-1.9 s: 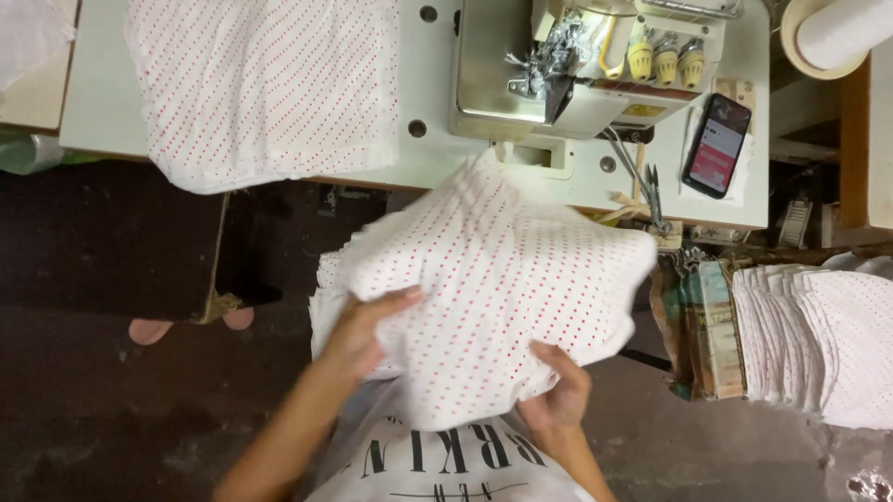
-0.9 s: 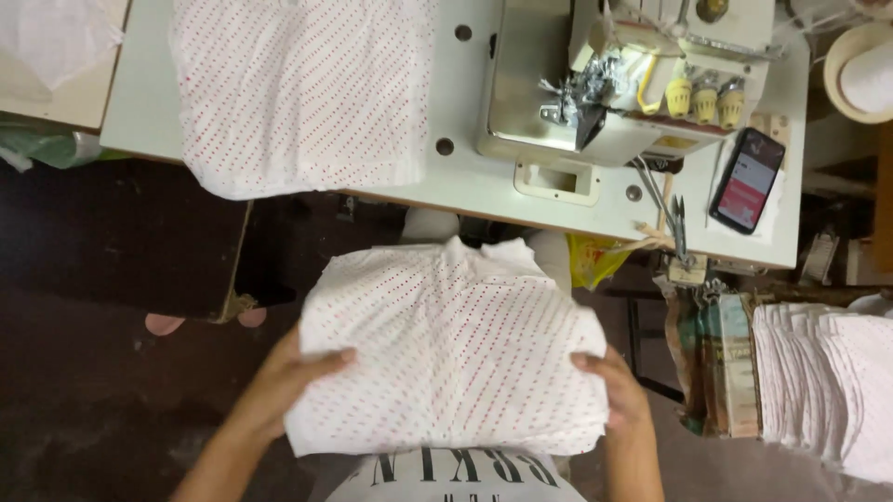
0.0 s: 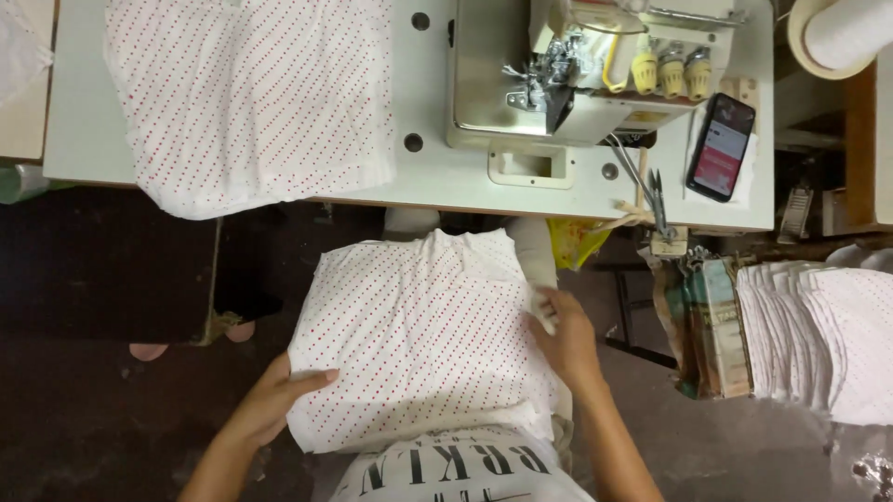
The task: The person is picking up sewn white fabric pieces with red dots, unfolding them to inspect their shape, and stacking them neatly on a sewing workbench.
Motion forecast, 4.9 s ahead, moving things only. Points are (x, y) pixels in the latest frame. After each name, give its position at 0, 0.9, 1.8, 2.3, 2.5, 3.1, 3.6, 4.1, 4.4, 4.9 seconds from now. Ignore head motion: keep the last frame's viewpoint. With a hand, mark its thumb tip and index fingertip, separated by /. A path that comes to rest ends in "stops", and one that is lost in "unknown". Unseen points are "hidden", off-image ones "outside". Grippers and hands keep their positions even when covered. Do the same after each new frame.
white fabric piece with red dots: (419, 342) (415, 340) (406, 369) (392, 316) (381, 328) (225, 20) (272, 172) stops
left hand: (335, 377)/(329, 349) (330, 376)/(322, 349) (324, 330)/(323, 321) (303, 321)/(316, 322) (247, 309)/(264, 297) (60, 29)/(39, 40) (262, 273)/(257, 259) (320, 407)/(319, 392) (313, 403)/(290, 363) (372, 378)/(377, 316)
right hand: (519, 327)/(524, 300) (465, 245)/(455, 230) (500, 338)/(493, 317) (475, 331)/(469, 323) (505, 305)/(500, 293) (360, 37)/(368, 9) (436, 194)/(435, 177) (465, 387)/(446, 380) (420, 414)/(405, 378) (417, 318)/(409, 324)

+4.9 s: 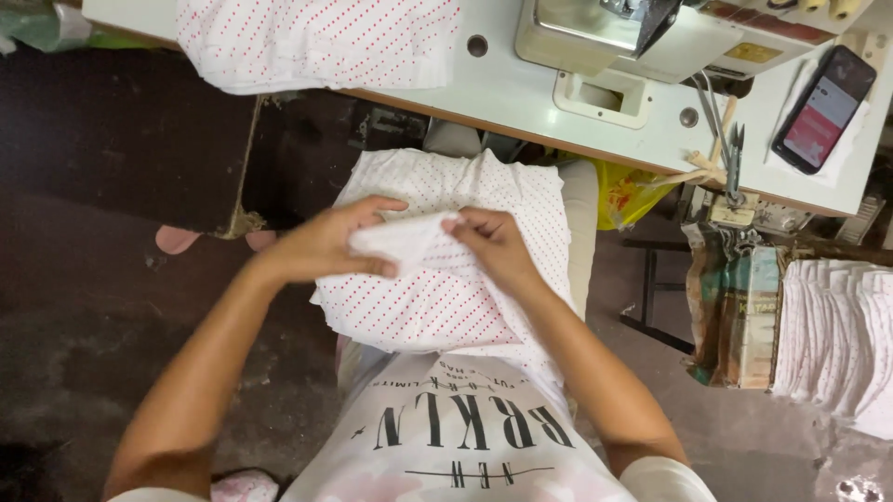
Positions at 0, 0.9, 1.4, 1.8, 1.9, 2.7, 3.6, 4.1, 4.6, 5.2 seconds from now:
white fabric piece with red dots: (440, 240) (600, 115) (413, 218) outside outside outside stops
white fabric piece with red dots: hidden (462, 284) (462, 284) (462, 284) (462, 284) (446, 210) (442, 197) (436, 205) (439, 196) (430, 192)
left hand: (398, 273)/(410, 216) outside (292, 173)/(303, 154) outside outside (444, 165)/(444, 161) (426, 161)/(424, 165) (392, 194)/(409, 188) (410, 212)/(418, 221) (370, 198)/(388, 189)
right hand: (450, 230)/(440, 233) (794, 263)/(739, 173) (536, 224)/(546, 217) outside outside (487, 177)/(480, 170) (455, 172)/(453, 167) (465, 207)/(465, 205) (445, 158)/(434, 146) (453, 217)/(445, 210)

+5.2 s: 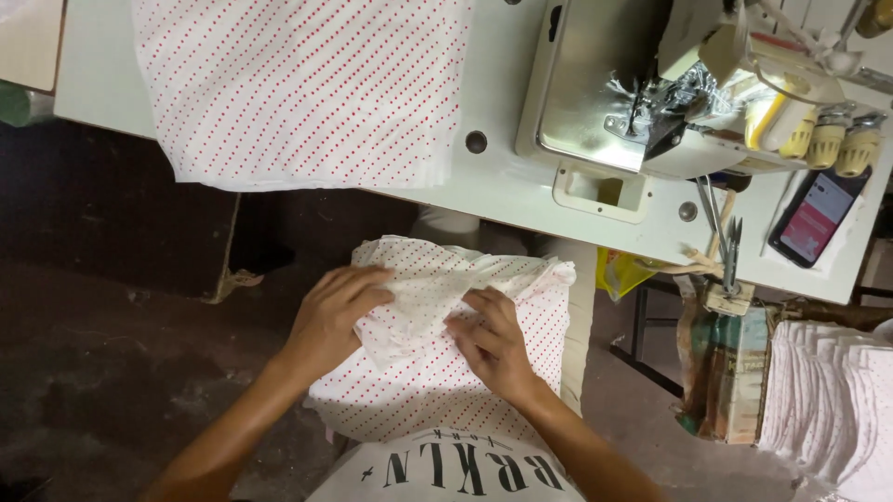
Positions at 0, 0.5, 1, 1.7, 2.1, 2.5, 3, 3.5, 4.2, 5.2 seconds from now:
white fabric piece with red dots: (433, 342) (449, 350) (446, 355) (446, 367) (449, 371) (442, 371) (451, 373) (438, 338) (554, 364) (311, 65)
left hand: (367, 309)/(386, 303) (403, 358)/(428, 363) (381, 368)/(422, 360) (401, 383)/(400, 376) (409, 399)/(451, 384) (414, 396)/(446, 377) (440, 408)/(430, 396) (392, 335)/(376, 320) (496, 403)/(513, 301) (189, 73)/(126, 7)
right hand: (453, 329)/(446, 324) (464, 262)/(460, 254) (398, 265)/(425, 263) (485, 411)/(486, 416) (420, 267)/(423, 272) (357, 252)/(370, 248) (499, 466)/(499, 479) (562, 321)/(556, 306) (659, 408)/(676, 380) (434, 214)/(417, 187)

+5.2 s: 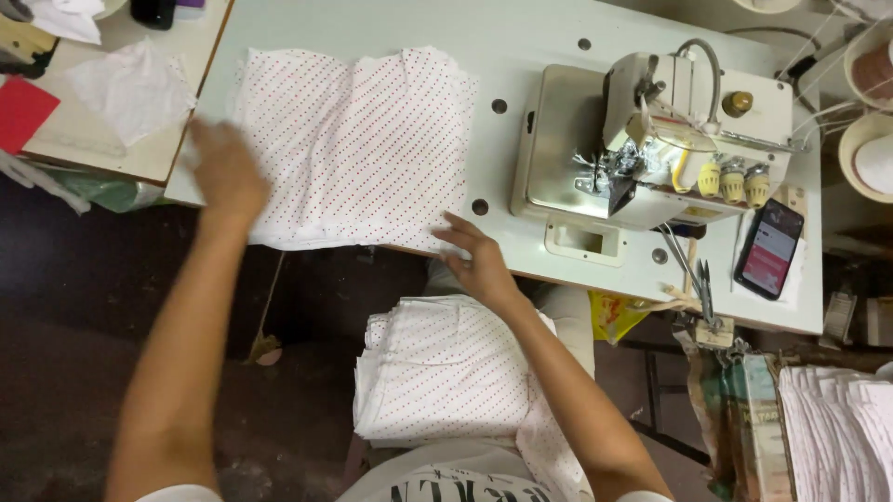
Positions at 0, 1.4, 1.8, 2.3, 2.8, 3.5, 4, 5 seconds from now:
white fabric piece with red dots: (548, 443) (533, 396) (499, 392) (496, 392) (558, 416) (362, 88) (341, 131) (348, 136)
left hand: (268, 164)/(233, 123) (495, 384)/(497, 391) (410, 387)/(400, 375) (458, 387)/(468, 358) (563, 408)/(589, 336) (210, 33)/(153, 25) (225, 164)/(221, 152) (332, 196)/(298, 240)
right hand: (448, 254)/(434, 234) (535, 423)/(549, 422) (599, 447)/(607, 435) (536, 359)/(537, 346) (548, 395)/(537, 390) (524, 37)/(525, 46) (425, 213)/(411, 201) (441, 235)/(425, 229)

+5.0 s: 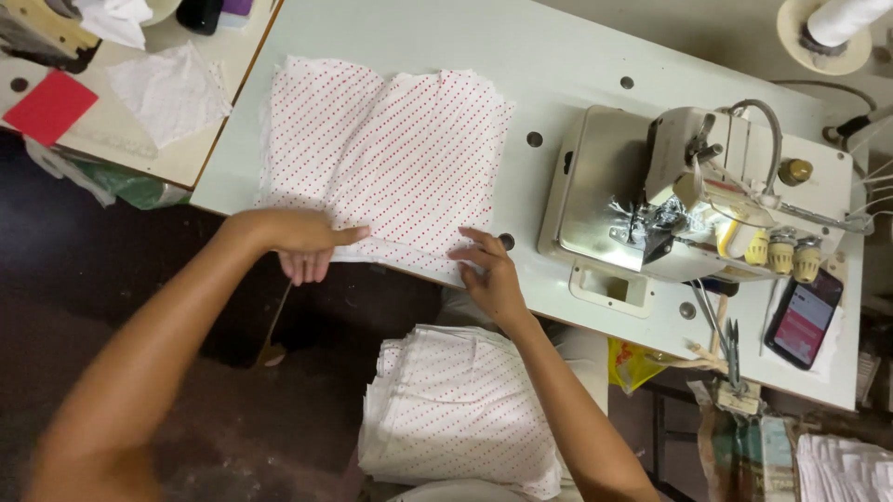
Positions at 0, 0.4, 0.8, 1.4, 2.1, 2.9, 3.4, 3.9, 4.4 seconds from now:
white fabric piece with red dots: (458, 407) (458, 407) (458, 407) (458, 407) (458, 407) (503, 432) (514, 398) (544, 403) (580, 427)
left hand: (362, 221)/(322, 261) (467, 142)/(465, 114) (529, 168)/(528, 140) (391, 131)/(377, 105) (540, 254)/(539, 223) (514, 491)/(521, 420) (506, 402)/(500, 364) (461, 314)/(488, 311) (426, 354)/(461, 358)
right hand: (466, 266)/(451, 259) (390, 263)/(397, 218) (401, 276)/(409, 236) (397, 278)/(399, 220) (553, 328)/(544, 310) (564, 415)/(563, 421) (617, 368)/(609, 353) (649, 429)/(611, 364) (677, 436)/(683, 382)

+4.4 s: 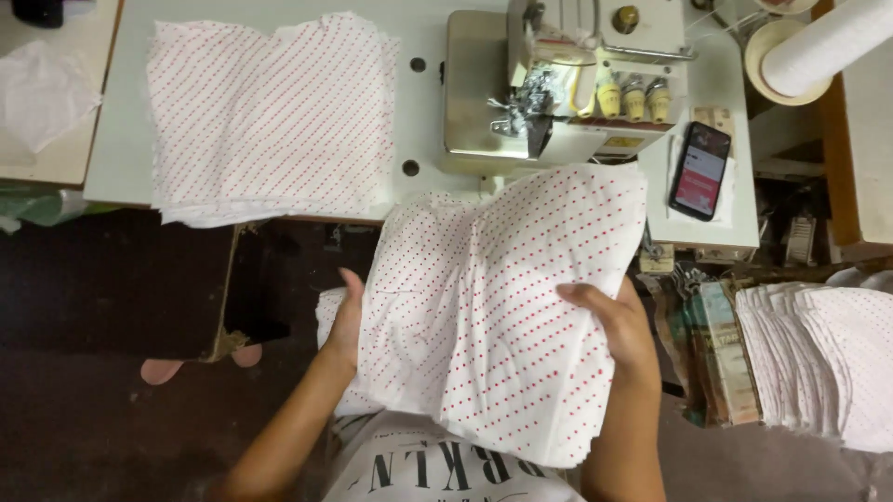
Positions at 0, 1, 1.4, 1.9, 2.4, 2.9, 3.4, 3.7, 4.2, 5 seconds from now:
white fabric piece with red dots: (495, 310) (278, 136) (278, 133) (275, 123) (276, 132) stops
white fabric piece with red dots: (411, 355) (411, 355) (411, 355) (411, 355) (411, 355) (411, 355) (413, 352) (413, 353) (433, 333) (467, 277)
left hand: (358, 291)/(397, 291) (178, 155)/(173, 158) (199, 189)/(219, 155) (258, 101)/(260, 79) (266, 90)/(232, 60) (313, 309)/(277, 275) (423, 309)/(399, 288) (405, 347)/(395, 314) (440, 292)/(427, 293) (400, 225)/(416, 243)
right hand: (573, 290)/(577, 248) (344, 154)/(359, 148) (372, 190)/(380, 152) (343, 213)/(316, 170) (376, 222)/(338, 189) (530, 266)/(525, 258) (633, 283)/(659, 285) (636, 288)/(658, 286) (522, 363)/(540, 280) (500, 261)/(499, 262)

